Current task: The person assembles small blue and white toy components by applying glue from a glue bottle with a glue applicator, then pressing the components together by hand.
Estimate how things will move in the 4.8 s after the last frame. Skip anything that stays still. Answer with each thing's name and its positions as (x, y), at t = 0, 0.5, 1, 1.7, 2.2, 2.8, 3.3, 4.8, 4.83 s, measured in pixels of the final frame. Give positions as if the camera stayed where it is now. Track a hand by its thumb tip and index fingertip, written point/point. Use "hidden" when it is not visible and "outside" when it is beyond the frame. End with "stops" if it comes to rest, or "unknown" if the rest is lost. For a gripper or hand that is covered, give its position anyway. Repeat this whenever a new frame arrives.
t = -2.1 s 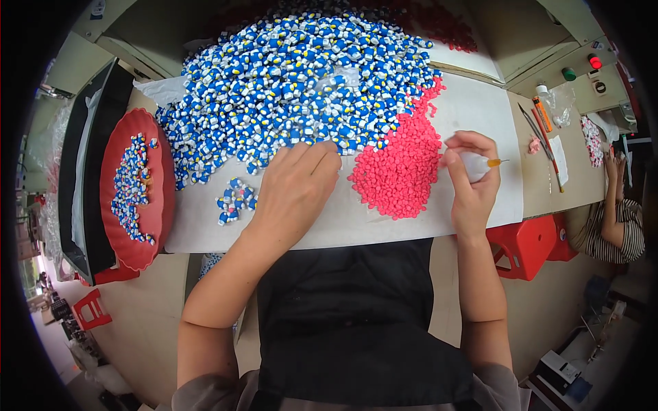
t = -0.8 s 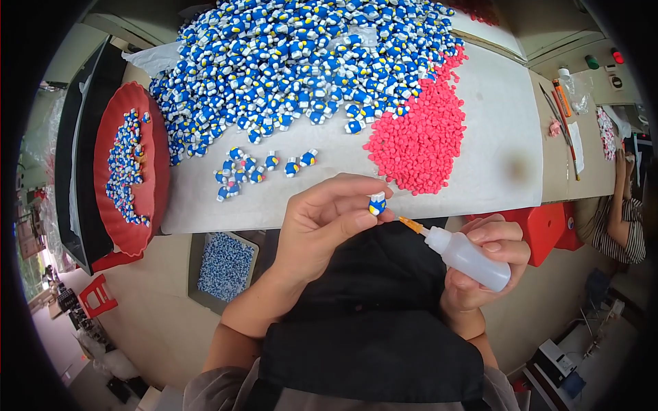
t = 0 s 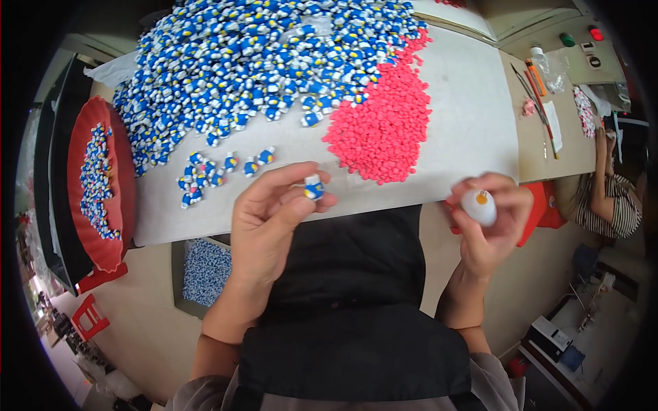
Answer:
translucent glue bottle with orange nozzle: (479, 207) (435, 185) (421, 240) (396, 253) (394, 247) (443, 221) (452, 260) (448, 193) (445, 192)
blue and white toy body: (314, 188) (310, 185) (344, 205) (357, 240) (337, 213) (304, 189) (280, 170) stops
blue and white toy body: hidden hidden hidden hidden hidden hidden (336, 208) (319, 195) (318, 195)
tiny pink bow piece: hidden hidden (353, 229) (347, 252) (323, 227) hidden hidden hidden hidden
left hand: (306, 203)/(311, 166) (307, 203)/(309, 166) (320, 229)/(328, 191) (331, 260)/(346, 235) (318, 246)/(325, 219) (294, 145)/(309, 132) (320, 213)/(338, 183) (304, 202)/(318, 173) (304, 202)/(318, 173)
right hand: (457, 208)/(494, 197) (424, 181)/(427, 169) (368, 240)/(369, 223) (347, 258)/(354, 246) (346, 254)/(351, 232) (434, 238)/(450, 200) (425, 284)/(469, 244) (432, 184)/(434, 174) (431, 184)/(432, 173)

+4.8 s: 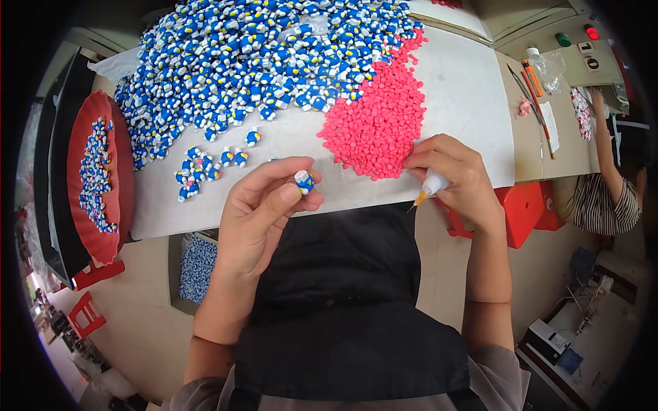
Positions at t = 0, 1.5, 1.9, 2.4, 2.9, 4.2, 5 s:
translucent glue bottle with orange nozzle: (434, 184) (393, 230) (399, 229) (432, 236) (416, 226) hidden (439, 187)
blue and white toy body: (304, 182) (356, 216) (359, 216) hidden hidden (246, 183) (246, 183)
blue and white toy body: hidden hidden hidden hidden hidden (343, 197) (294, 174)
left hand: (290, 188)/(305, 161) (327, 227)/(341, 207) (331, 231)/(342, 209) (236, 190)/(236, 175) (245, 136)/(237, 131) (316, 212)/(331, 179) (289, 184)/(296, 153)
right hand: (420, 176)/(420, 164) (344, 232)/(352, 223) (345, 233)/(353, 222) (381, 233)/(409, 194) (384, 236)/(421, 176) unknown

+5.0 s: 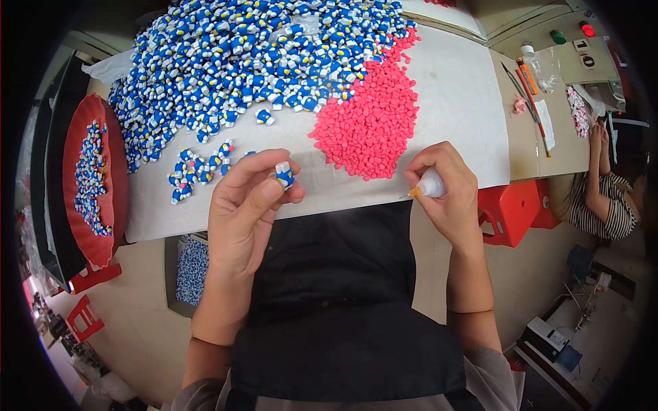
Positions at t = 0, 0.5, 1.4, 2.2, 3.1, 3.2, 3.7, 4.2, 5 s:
translucent glue bottle with orange nozzle: (430, 185) (401, 184) (379, 233) (421, 229) (440, 242) (432, 250) (419, 252) (441, 192) (414, 216)
blue and white toy body: (284, 175) (299, 179) (349, 218) (252, 163) stops
blue and white toy body: hidden hidden hidden hidden (331, 194) (333, 197) (306, 181) (283, 168) (314, 189)
left hand: (273, 184)/(281, 152) (270, 191)/(281, 161) (314, 239)/(323, 213) (225, 133)/(229, 127) (300, 200)/(316, 172) (302, 204)/(318, 176) unknown
right hand: (411, 176)/(422, 168) (395, 176)/(397, 164) (326, 237)/(333, 228) (378, 224)/(402, 180) (415, 271)/(460, 227) (399, 280)/(451, 237) (383, 275)/(434, 242) (421, 194)/(444, 176) (379, 212)/(381, 200)

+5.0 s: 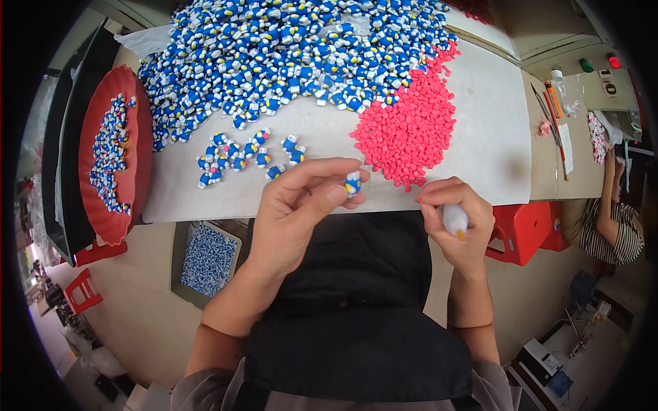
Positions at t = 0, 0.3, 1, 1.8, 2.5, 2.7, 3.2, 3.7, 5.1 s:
translucent glue bottle with orange nozzle: (454, 219) (444, 223) (432, 228) (441, 228) (477, 226) (480, 237) (460, 247) (486, 229) (462, 212)
blue and white toy body: (353, 184) (375, 205) (384, 223) (322, 172) stops
blue and white toy body: hidden hidden hidden (202, 134) (363, 177) (379, 187) (376, 198) (365, 181) (349, 183)
tiny pink bow piece: (421, 202) (393, 215) hidden hidden hidden hidden hidden hidden hidden
left hand: (336, 186)/(349, 161) (362, 211)/(375, 187) (370, 233)/(383, 209) (212, 142)/(199, 132) (358, 187)/(372, 155) (372, 197)/(379, 167) (373, 212)/(380, 179) (360, 196)/(367, 162) (341, 196)/(351, 162)
right hand: (420, 212)/(427, 201) (393, 218)/(401, 208) (379, 234)/(390, 226) (427, 240)/(453, 193) (463, 244)/(481, 203) (470, 253)/(498, 224) (431, 266)/(475, 239) (464, 243)/(502, 223) (420, 201)/(428, 193)

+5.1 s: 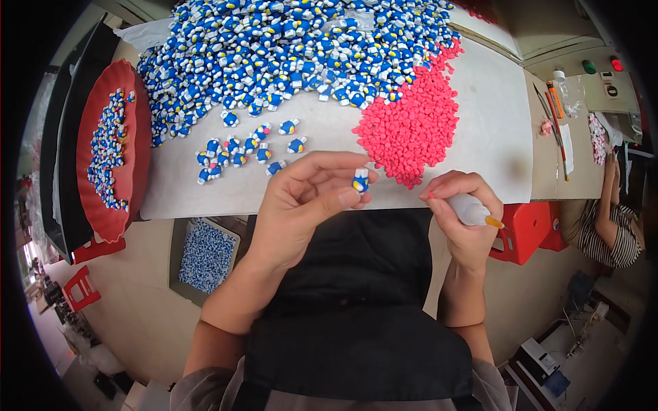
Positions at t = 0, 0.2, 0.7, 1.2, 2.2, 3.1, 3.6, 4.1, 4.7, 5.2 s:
translucent glue bottle with orange nozzle: (470, 211) (458, 211) (448, 212) (450, 224) (453, 247) (446, 221) (419, 209) (276, 156) (488, 235) (480, 245)
blue and white toy body: (361, 181) (379, 197) (391, 212) (396, 222) hidden (291, 175) stops
blue and white toy body: hidden hidden hidden hidden hidden hidden hidden (217, 118) (359, 194) (386, 197)
tiny pink bow piece: (430, 196) (410, 207) (402, 216) hidden hidden hidden hidden hidden hidden hidden
left hand: (352, 194)/(362, 160) (377, 211)/(386, 179) (385, 222)/(400, 195) (391, 235)/(405, 209) (280, 186)/(295, 165) (206, 139)/(197, 108) (268, 162)/(280, 141) (220, 130)/(213, 115) (358, 207)/(370, 182) (380, 209)/(387, 179)
right hand: (428, 199)/(437, 191) (407, 217)/(415, 203) (403, 220)/(410, 209) (402, 231)/(411, 222) (411, 245)/(420, 219) (441, 240)/(457, 190) (407, 230)/(421, 179) (262, 180)/(281, 126) (479, 256)/(495, 217) (455, 268)/(494, 235)

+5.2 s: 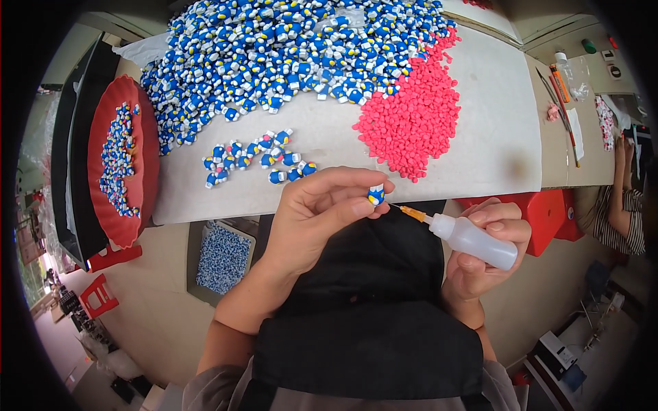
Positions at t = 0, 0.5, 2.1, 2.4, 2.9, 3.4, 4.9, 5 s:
translucent glue bottle with orange nozzle: (474, 241) (459, 242) (453, 216) (446, 217) (440, 219) (466, 239) (208, 280) (211, 269)
red scalloped plate of toy pieces: (123, 161) (123, 161) (123, 161) (123, 161) (123, 161) (123, 161) (323, 260) (329, 247)
blue and white toy body: (375, 194) (375, 195) (381, 198) (389, 206) (387, 221) hidden hidden hidden
tiny pink bow piece: hidden hidden (402, 206) (396, 212) (393, 223) hidden hidden hidden
left hand: (369, 206)/(377, 176) (366, 205)/(381, 179) (371, 206)/(383, 181) (380, 216)/(395, 190) (379, 230)/(392, 205) (305, 205)/(312, 186) (227, 328)/(215, 297) (227, 307)/(221, 278)
right hand: (447, 265)/(491, 230) (427, 264)/(476, 231) (403, 212)/(407, 200) (398, 218)/(404, 210) (391, 229)/(401, 220) (417, 244)/(445, 205) (212, 287)/(187, 283) (214, 278)/(190, 274)

